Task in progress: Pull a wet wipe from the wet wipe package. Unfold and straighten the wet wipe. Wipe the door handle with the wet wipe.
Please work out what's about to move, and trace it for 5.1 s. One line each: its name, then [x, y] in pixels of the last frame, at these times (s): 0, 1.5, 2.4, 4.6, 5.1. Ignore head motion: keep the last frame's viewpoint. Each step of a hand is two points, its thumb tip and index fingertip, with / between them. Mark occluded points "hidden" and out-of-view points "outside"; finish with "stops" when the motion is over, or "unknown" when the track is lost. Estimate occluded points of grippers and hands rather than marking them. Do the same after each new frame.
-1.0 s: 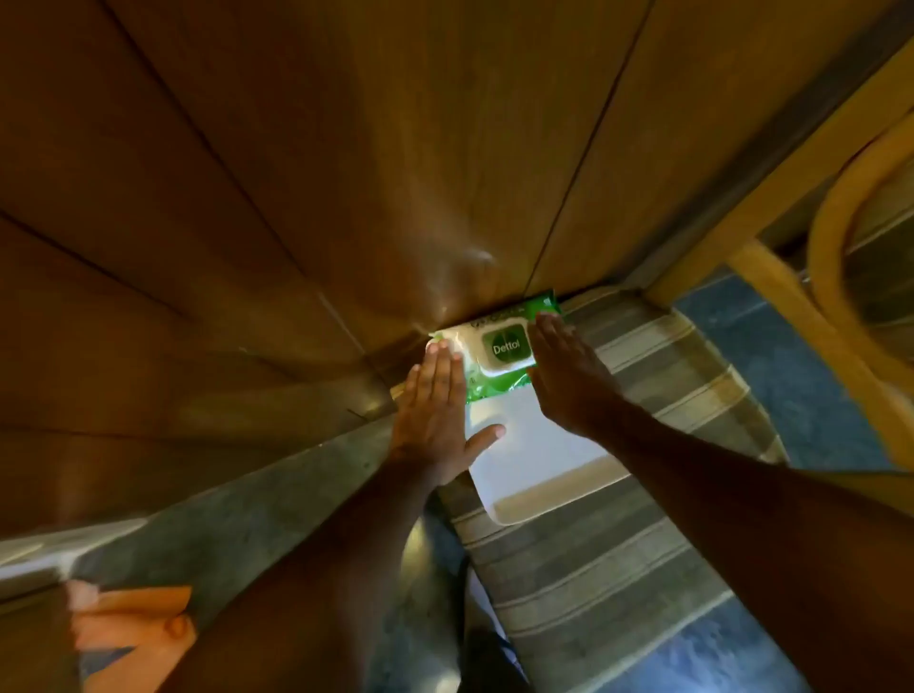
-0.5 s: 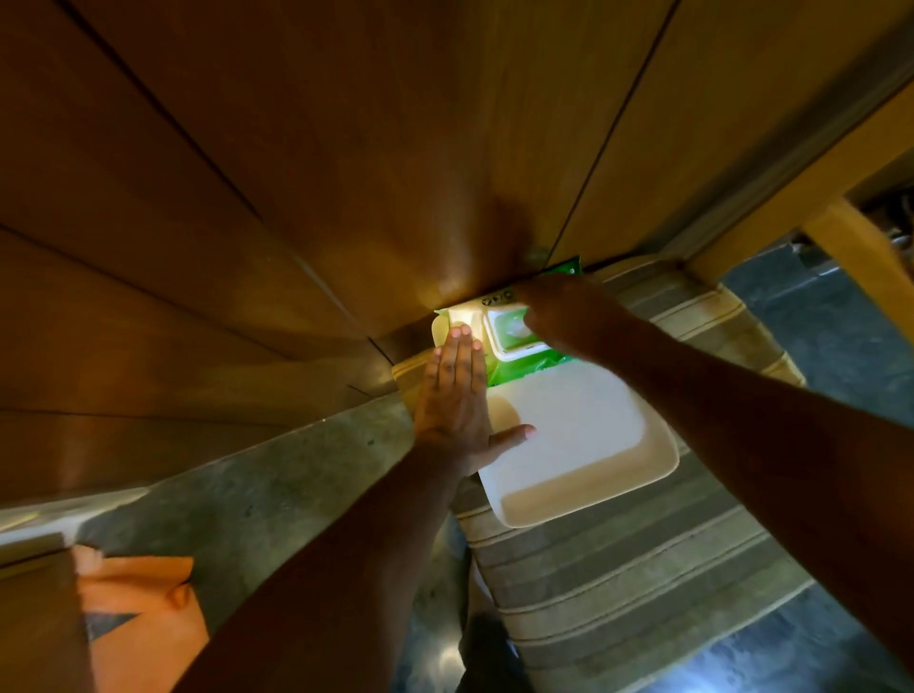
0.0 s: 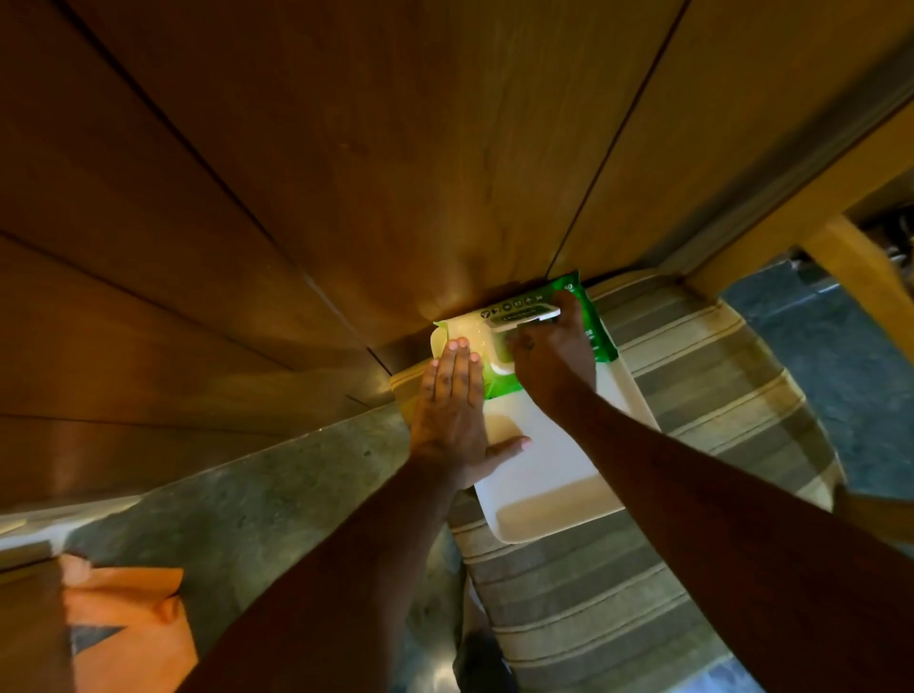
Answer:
green wet wipe package with flip lid: [520, 337] [533, 351] stops

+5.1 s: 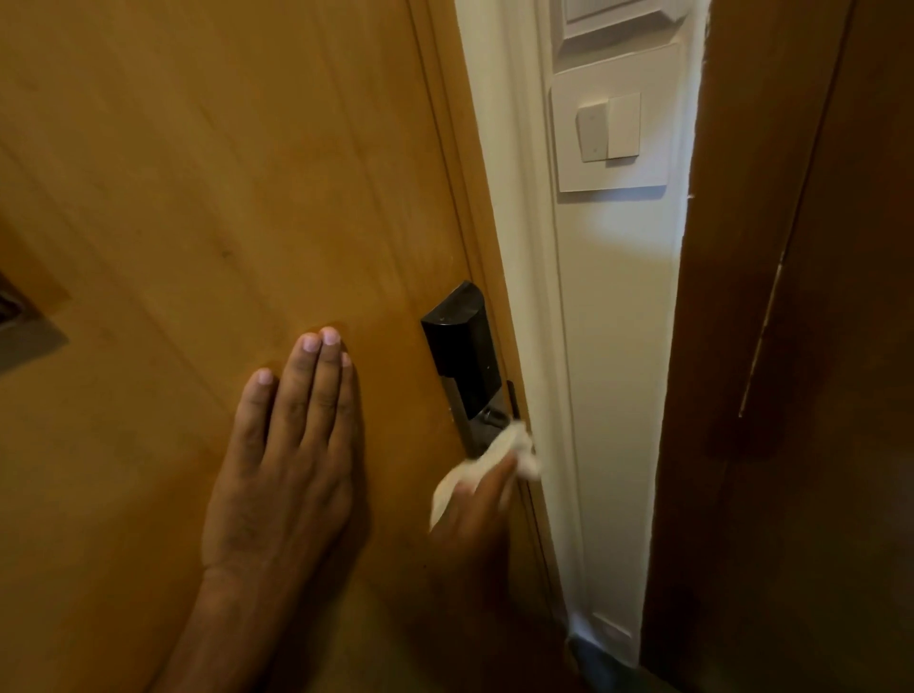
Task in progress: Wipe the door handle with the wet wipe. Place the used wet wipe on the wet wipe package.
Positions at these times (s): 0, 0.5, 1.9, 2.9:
white wet wipe: [488, 469] [511, 467] outside outside
left hand: [335, 429]/[325, 344] [344, 439]/[331, 355] [797, 447]/[776, 357] outside

